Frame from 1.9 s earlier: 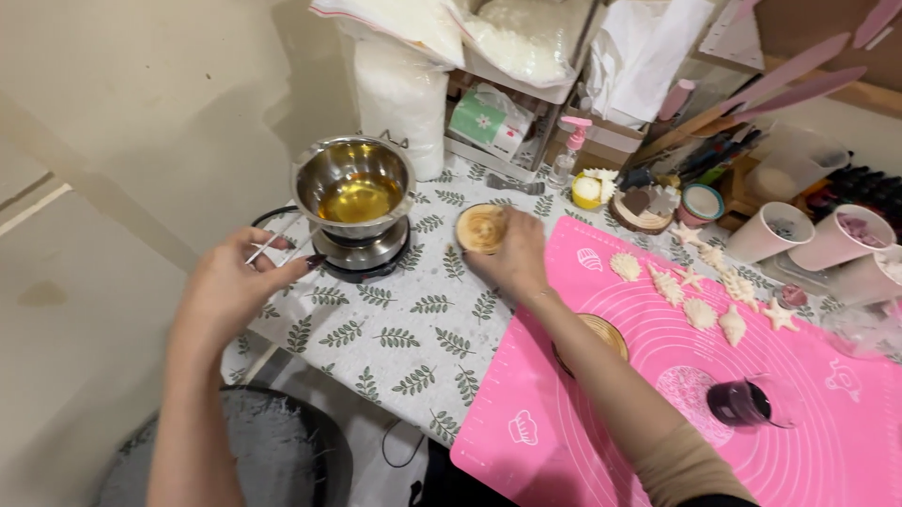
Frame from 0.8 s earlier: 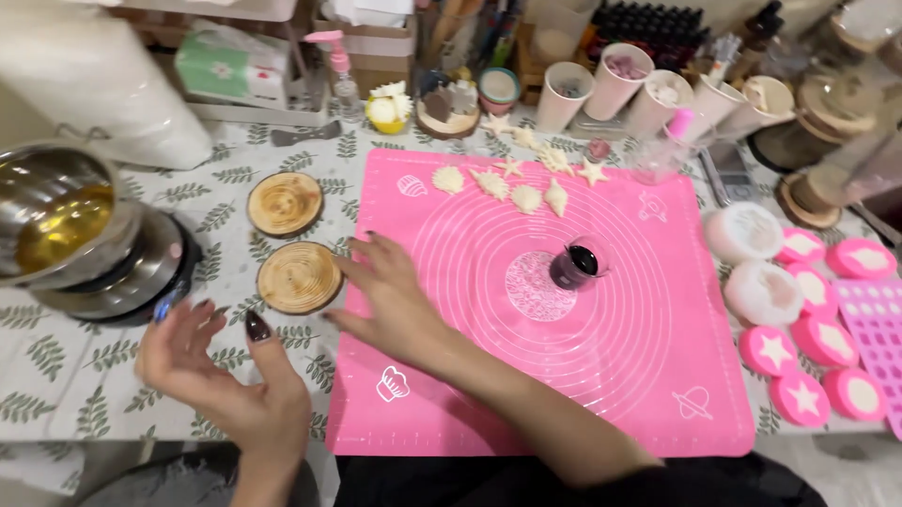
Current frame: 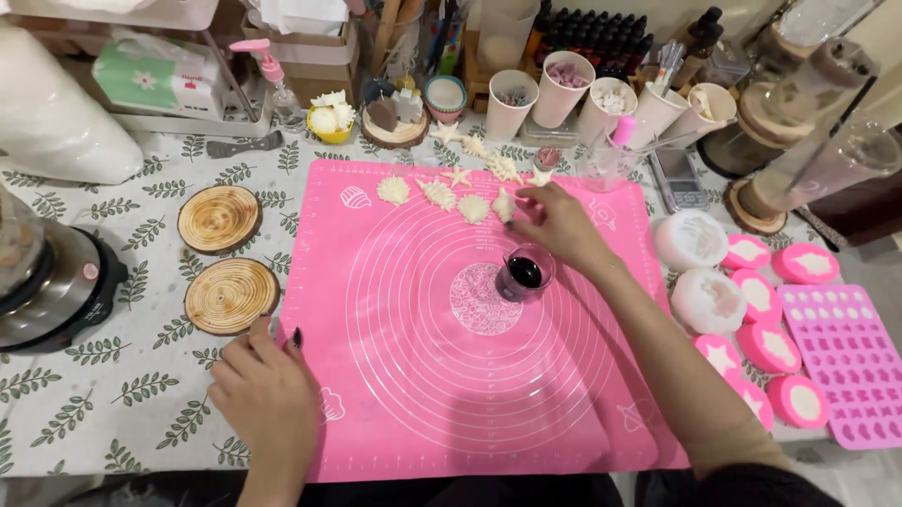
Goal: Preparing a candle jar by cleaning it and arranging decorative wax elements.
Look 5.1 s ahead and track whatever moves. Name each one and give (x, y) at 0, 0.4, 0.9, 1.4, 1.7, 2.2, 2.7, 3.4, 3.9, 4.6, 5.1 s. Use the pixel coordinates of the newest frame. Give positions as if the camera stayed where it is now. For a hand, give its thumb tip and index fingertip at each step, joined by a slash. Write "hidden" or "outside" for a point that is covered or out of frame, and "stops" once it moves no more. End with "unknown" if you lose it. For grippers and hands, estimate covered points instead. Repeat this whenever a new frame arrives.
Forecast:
small glass beaker of dark wax: (523, 275) (523, 275) (523, 275) (523, 275) (523, 275) (523, 275) (523, 275) (523, 275) (523, 275) (528, 270) (625, 245)
clear plastic tealight cup: hidden hidden hidden hidden hidden hidden hidden hidden (566, 238) (565, 216) (565, 216)
clear plastic tealight cup: hidden hidden hidden hidden hidden (378, 159) (378, 159) (378, 159) (380, 163) (482, 204) (514, 210)
round ridged white wax shell: (393, 190) (393, 190) (390, 193) (365, 167) (356, 163) stops
spiky white wax conch: (438, 194) (438, 194) (438, 194) (438, 194) (437, 196) (419, 172) (414, 166) stops
white wax scallop shell: (474, 208) (474, 208) (474, 208) (471, 209) (475, 207) (490, 181) (492, 178) stops
smooth white wax conch: (503, 206) (513, 202) (472, 165) stops
small thin wax starfish: (458, 176) (458, 176) (458, 176) (458, 176) (458, 176) (439, 172) stops
left hand: (288, 346)/(254, 320) (353, 296)/(318, 262) (398, 208)/(362, 158) (378, 182)/(360, 130) (450, 215)/(435, 159) (428, 189)/(404, 140) (386, 181)/(351, 131) (391, 186)/(360, 135) (382, 187)/(361, 129) (490, 220)/(468, 155) (553, 250)/(558, 170)
right hand: (516, 222)/(519, 198) (513, 218)/(514, 195) (472, 181)/(469, 160) (470, 231)/(471, 199) (479, 231)/(476, 196) (508, 194)/(508, 170) (464, 172)/(460, 155) (489, 170)/(494, 142) (568, 265)/(564, 218) (529, 292)/(541, 247) (621, 267)/(640, 226)

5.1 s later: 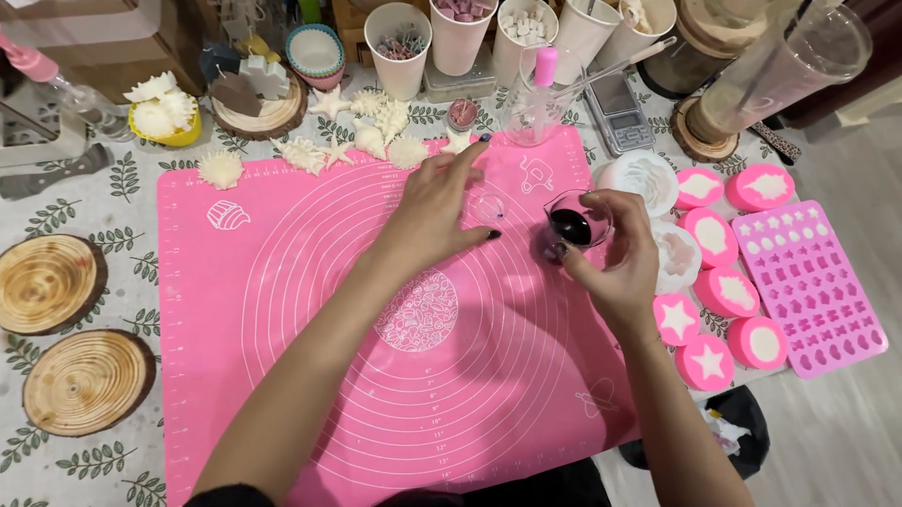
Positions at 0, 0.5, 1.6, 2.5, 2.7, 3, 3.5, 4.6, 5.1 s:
small glass beaker of dark wax: (571, 228) (561, 220) (545, 214) (537, 198) stops
clear plastic tealight cup: (433, 202) (474, 202) (445, 207) stops
left hand: (490, 238)/(480, 140) (496, 239)/(482, 142) (467, 245)/(443, 150) (464, 242)/(436, 152) (466, 242)/(436, 152) (461, 238)/(431, 150) stops
right hand: (569, 254)/(585, 202) (560, 235)/(578, 192) (552, 237)/(553, 182) (539, 226)/(534, 169) (538, 229)/(532, 169) (533, 242)/(526, 174) (534, 240)/(530, 174) (534, 240)/(531, 173) (537, 230)/(532, 171)

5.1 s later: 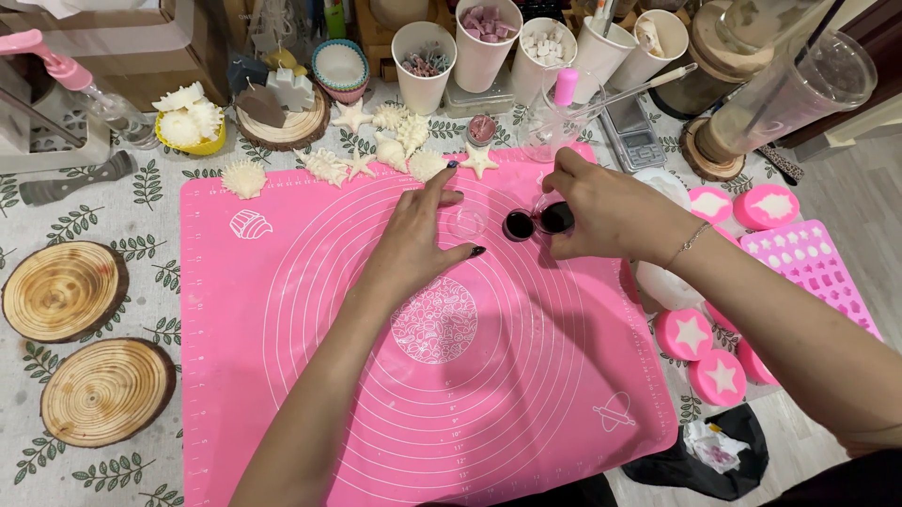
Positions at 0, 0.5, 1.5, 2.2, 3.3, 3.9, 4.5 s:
small glass beaker of dark wax: (554, 217) (564, 216) (562, 215) (563, 216) (565, 230) (616, 227) (628, 241)
clear plastic tealight cup: (468, 223) (468, 223) (470, 225) (473, 222) (514, 230) (474, 214) (490, 222)
left hand: (475, 256)/(448, 164) (477, 257)/(450, 168) (478, 245)/(455, 170) (479, 244)/(457, 173) (517, 251)/(494, 168) (479, 236)/(459, 167) (503, 262)/(480, 168)
right hand: (556, 246)/(551, 188) (566, 243)/(558, 184) (565, 242)/(553, 182) (563, 246)/(556, 183) (565, 266)/(553, 194) (617, 257)/(623, 193) (626, 266)/(641, 206)

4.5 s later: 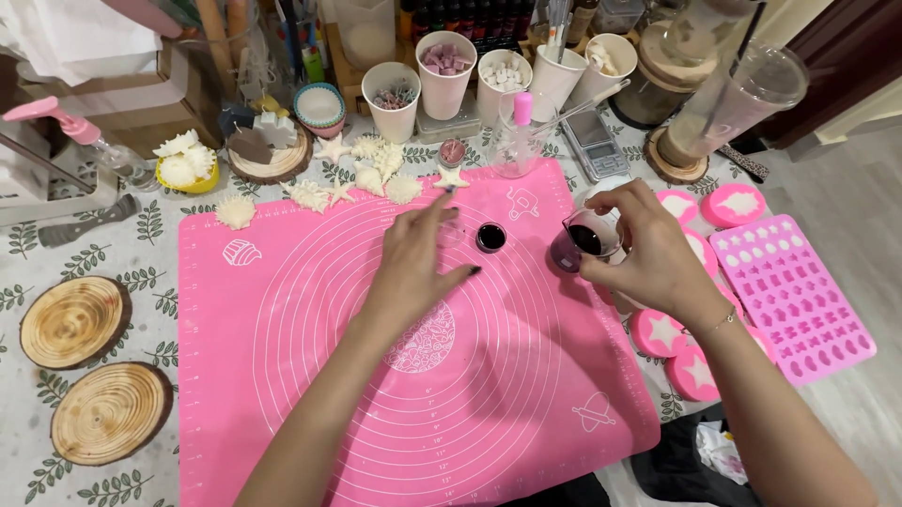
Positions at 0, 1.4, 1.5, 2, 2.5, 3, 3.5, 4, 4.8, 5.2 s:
small glass beaker of dark wax: (584, 242) (625, 267) (623, 270) (598, 280) (604, 280) (573, 278) (564, 288) (524, 293) (512, 293) (471, 292)
clear plastic tealight cup: (490, 237) (504, 201) stops
clear plastic tealight cup: (454, 234) hidden hidden hidden (468, 219) stops
left hand: (473, 270)/(443, 186) (513, 219)/(490, 143) (505, 222)/(478, 144) (485, 219)/(459, 156) (512, 346)/(488, 285) (490, 364)/(496, 330) (296, 340)/(259, 301) (293, 381)/(266, 336) (349, 336)/(321, 282) (329, 328)/(284, 276)
right hand: (583, 265)/(593, 209) (622, 296)/(621, 234) (621, 299)/(621, 237) (604, 307)/(598, 244) (615, 298)/(614, 243) (587, 296)/(580, 237) (569, 303)/(569, 248) (531, 311)/(525, 257) (519, 308)/(516, 253) (476, 303)/(479, 239)

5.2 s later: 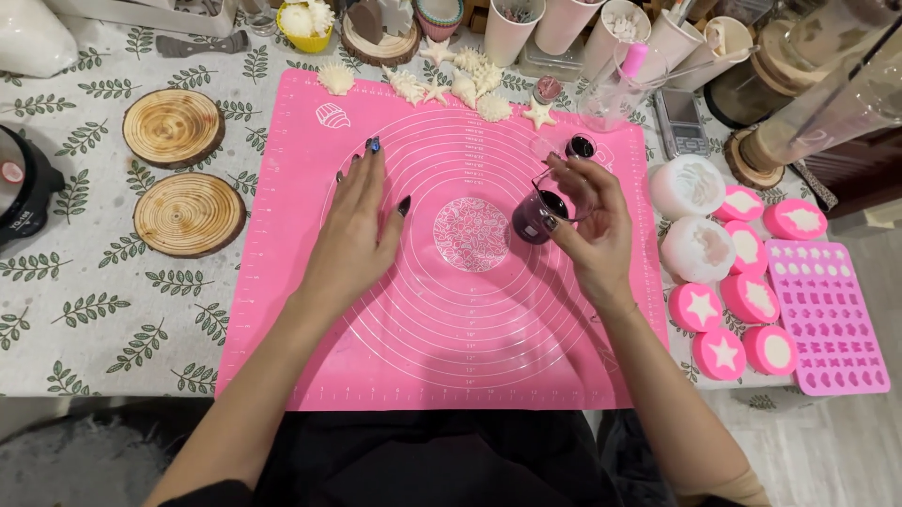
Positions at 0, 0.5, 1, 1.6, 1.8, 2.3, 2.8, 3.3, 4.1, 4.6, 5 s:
small glass beaker of dark wax: (544, 213) (537, 224) (526, 229) (521, 238) (531, 229) (526, 227) (518, 228) (516, 228) (518, 226) (530, 219) (535, 224)
left hand: (400, 208)/(375, 145) (393, 213)/(357, 144) (398, 221)/(357, 149) (410, 240)/(397, 180) (400, 232)/(387, 180) (368, 220)/(372, 181) (366, 226)/(359, 184) (367, 223)/(362, 183) (446, 299)/(426, 218) (438, 307)/(413, 220) (433, 311)/(405, 222)
right hand: (545, 224)/(569, 163) (533, 231)/(576, 160) (524, 248)/(547, 184) (530, 265)/(523, 201) (534, 252)/(525, 195) (528, 253)/(515, 195) (525, 255)/(512, 204) (519, 255)/(507, 201) (523, 253)/(513, 201) (533, 247)/(523, 195) (535, 252)/(531, 199)

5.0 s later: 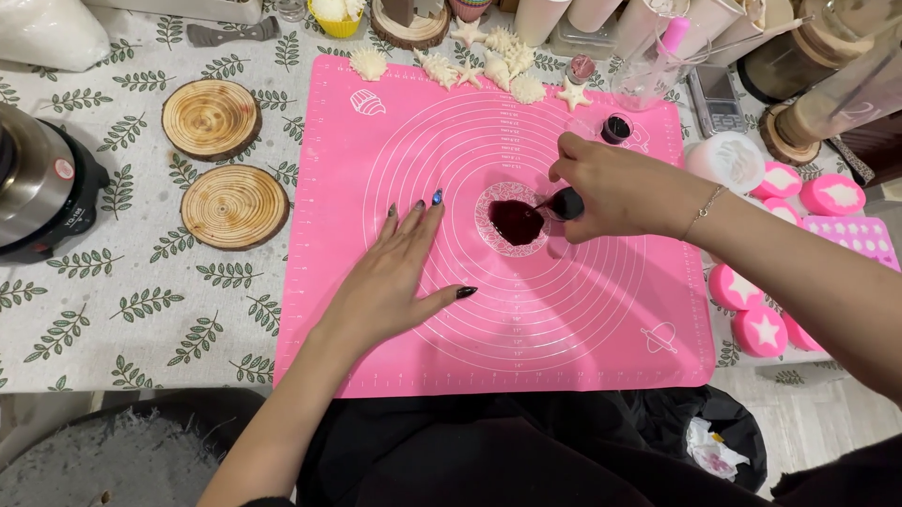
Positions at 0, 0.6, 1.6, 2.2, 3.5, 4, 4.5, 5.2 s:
small glass beaker of dark wax: (564, 204) (561, 202) (611, 170) (619, 180) (643, 204) (645, 216) (637, 215) (631, 223)
left hand: (464, 294)/(434, 206) (447, 286)/(417, 197) (459, 288)/(424, 199) (456, 288)/(423, 194) (442, 137)/(334, 15) (458, 206)/(485, 204) (476, 225)/(437, 157) (469, 225)/(432, 157)
right hand: (564, 232)/(558, 179) (561, 233)/(549, 175) (603, 199)/(604, 137) (616, 209)/(615, 148) (633, 224)/(658, 174) (633, 239)/(662, 184) (626, 238)/(649, 186) (621, 245)/(642, 195)

